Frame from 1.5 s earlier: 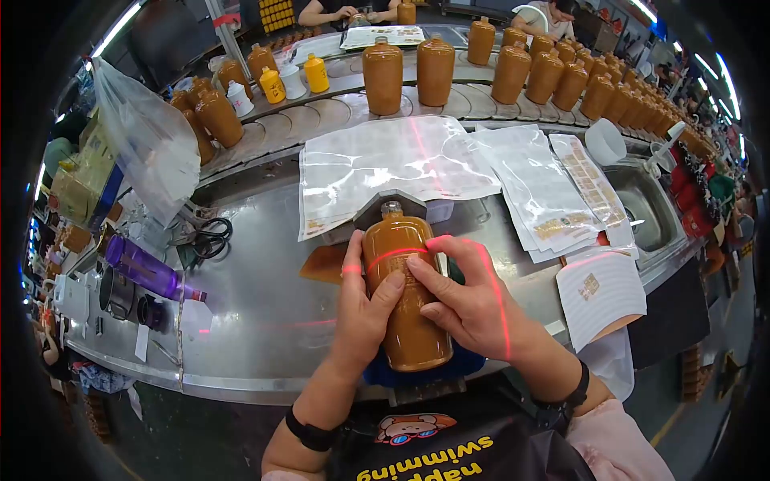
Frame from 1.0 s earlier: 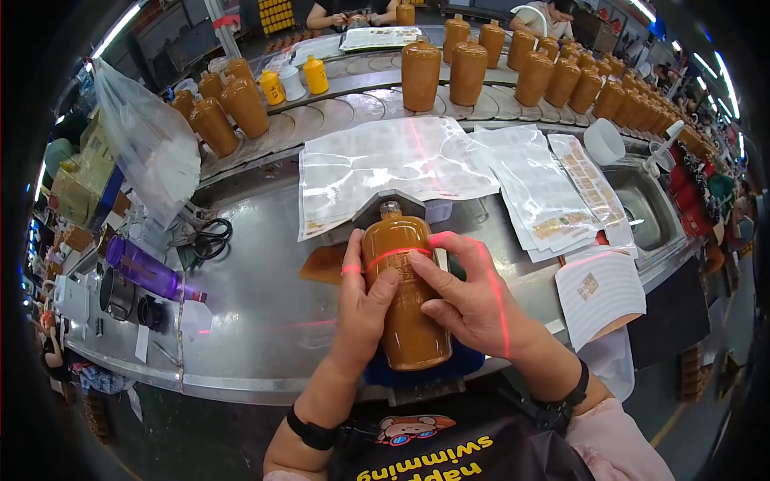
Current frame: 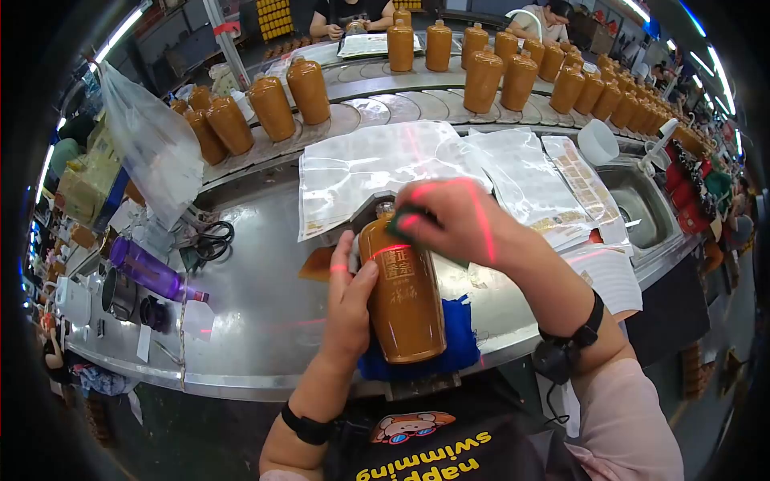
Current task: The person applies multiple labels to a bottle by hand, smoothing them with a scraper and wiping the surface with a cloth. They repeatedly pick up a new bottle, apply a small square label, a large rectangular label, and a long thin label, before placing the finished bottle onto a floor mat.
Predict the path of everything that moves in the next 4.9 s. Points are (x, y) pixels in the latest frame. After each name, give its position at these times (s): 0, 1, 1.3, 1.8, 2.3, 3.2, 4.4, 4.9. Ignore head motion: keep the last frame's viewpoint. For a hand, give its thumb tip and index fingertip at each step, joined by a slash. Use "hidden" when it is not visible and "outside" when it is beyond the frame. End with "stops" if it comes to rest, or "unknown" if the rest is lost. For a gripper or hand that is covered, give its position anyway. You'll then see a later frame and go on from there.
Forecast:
brown ceramic bottle: (403, 289) (406, 293) (395, 287) (400, 280) (322, 378) outside outside outside
brown ceramic bottle: hidden hidden hidden hidden hidden (546, 78) (626, 164) (473, 205)
dark green scraper: (415, 233) (413, 290) (404, 346) (455, 128) hidden hidden hidden (565, 220)
left hand: (375, 267)/(353, 232) (377, 256)/(366, 209) (336, 272)/(335, 242) (376, 208)/(397, 221) (261, 392)/(244, 371) outside outside (263, 429)/(225, 408)
right hand: (415, 225)/(414, 208) (411, 277)/(407, 259) (397, 310)/(395, 293) (453, 125)/(440, 108) (441, 60)/(447, 60) (509, 146)/(509, 146) (649, 135)/(645, 131) (539, 173)/(539, 153)

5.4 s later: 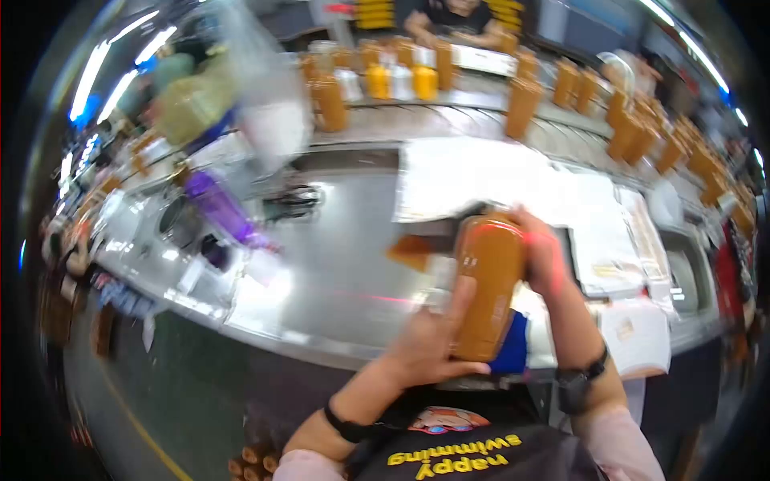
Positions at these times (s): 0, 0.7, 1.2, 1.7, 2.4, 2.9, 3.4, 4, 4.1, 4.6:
brown ceramic bottle: (487, 286) (508, 286) (503, 280) (509, 276) (482, 257) stops
dark green scraper: (580, 268) (525, 281) (532, 275) hidden hidden hidden hidden hidden hidden (581, 173)
translucent white cover sheet: (475, 178) (475, 178) (475, 178) (475, 178) (474, 183) (477, 182) (470, 194) (504, 183) (494, 178) (551, 137)
left hand: (484, 368)/(464, 278) (489, 357)/(470, 287) (484, 358)/(456, 282) (475, 355)/(456, 284) (419, 203)/(412, 195) (421, 192)/(412, 170) (414, 196)/(409, 176) (410, 207)/(411, 198) (410, 207)/(410, 198) (395, 250)/(398, 240)
right hand: (517, 209)/(495, 218) (514, 212)/(484, 236) (532, 238)/(511, 240) (562, 264)/(552, 240) (529, 189)/(520, 180) (431, 191)/(434, 182) (452, 169)/(450, 166) (511, 175)/(530, 174) (488, 183)/(510, 181) (563, 128)/(557, 125)

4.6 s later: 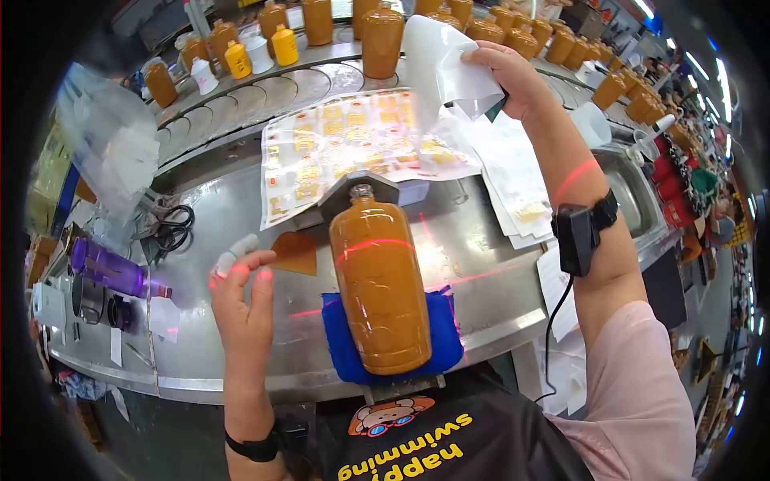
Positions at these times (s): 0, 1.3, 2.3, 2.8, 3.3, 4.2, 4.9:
dark green scraper: (494, 108) hidden hidden hidden hidden (444, 242) (444, 238)
translucent white cover sheet: (448, 70) (521, 164) stops
gold character label with red logo: hidden hidden (448, 119) (535, 149) (525, 181) (398, 274) (399, 273)
left hand: (266, 275)/(268, 257) (362, 367)/(332, 302) (362, 359)/(337, 307) (362, 361)/(333, 304) (420, 374)/(350, 299) (395, 297)/(342, 238) (404, 302)/(341, 238)
right hand: (463, 55)/(454, 53) (595, 171)/(587, 161) (445, 105)/(457, 108) (550, 143)/(553, 144) (543, 175)/(547, 171) (405, 246)/(415, 238) (408, 244)/(415, 236)

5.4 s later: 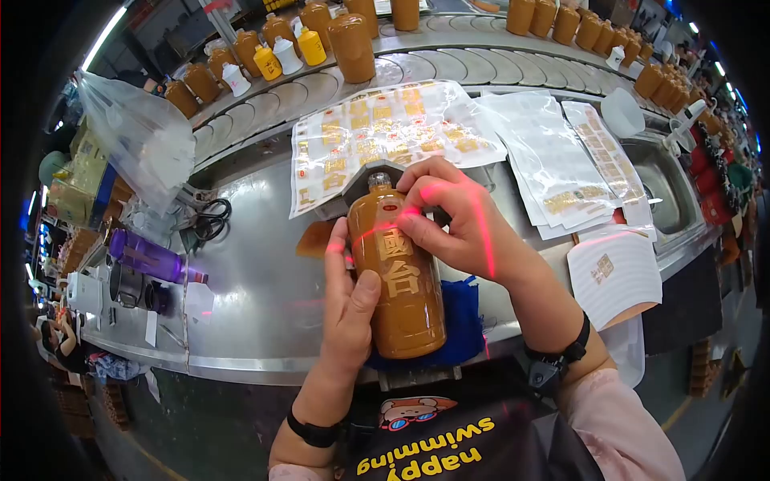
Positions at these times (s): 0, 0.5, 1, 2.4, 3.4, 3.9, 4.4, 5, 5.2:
dark green scraper: (438, 218) (439, 218) (448, 248) stops
left hand: (377, 272)/(348, 221) (397, 279)/(349, 221) (395, 275)/(349, 220) (382, 225)/(358, 196) (377, 226)/(374, 188) (377, 193)/(375, 170) (386, 189)/(378, 170) (378, 193)/(375, 169) (370, 195)/(367, 173)
right hand: (402, 224)/(412, 215) (406, 222)/(412, 208) (422, 271)/(426, 201) (413, 278)/(429, 201) (412, 279)/(430, 200) unknown

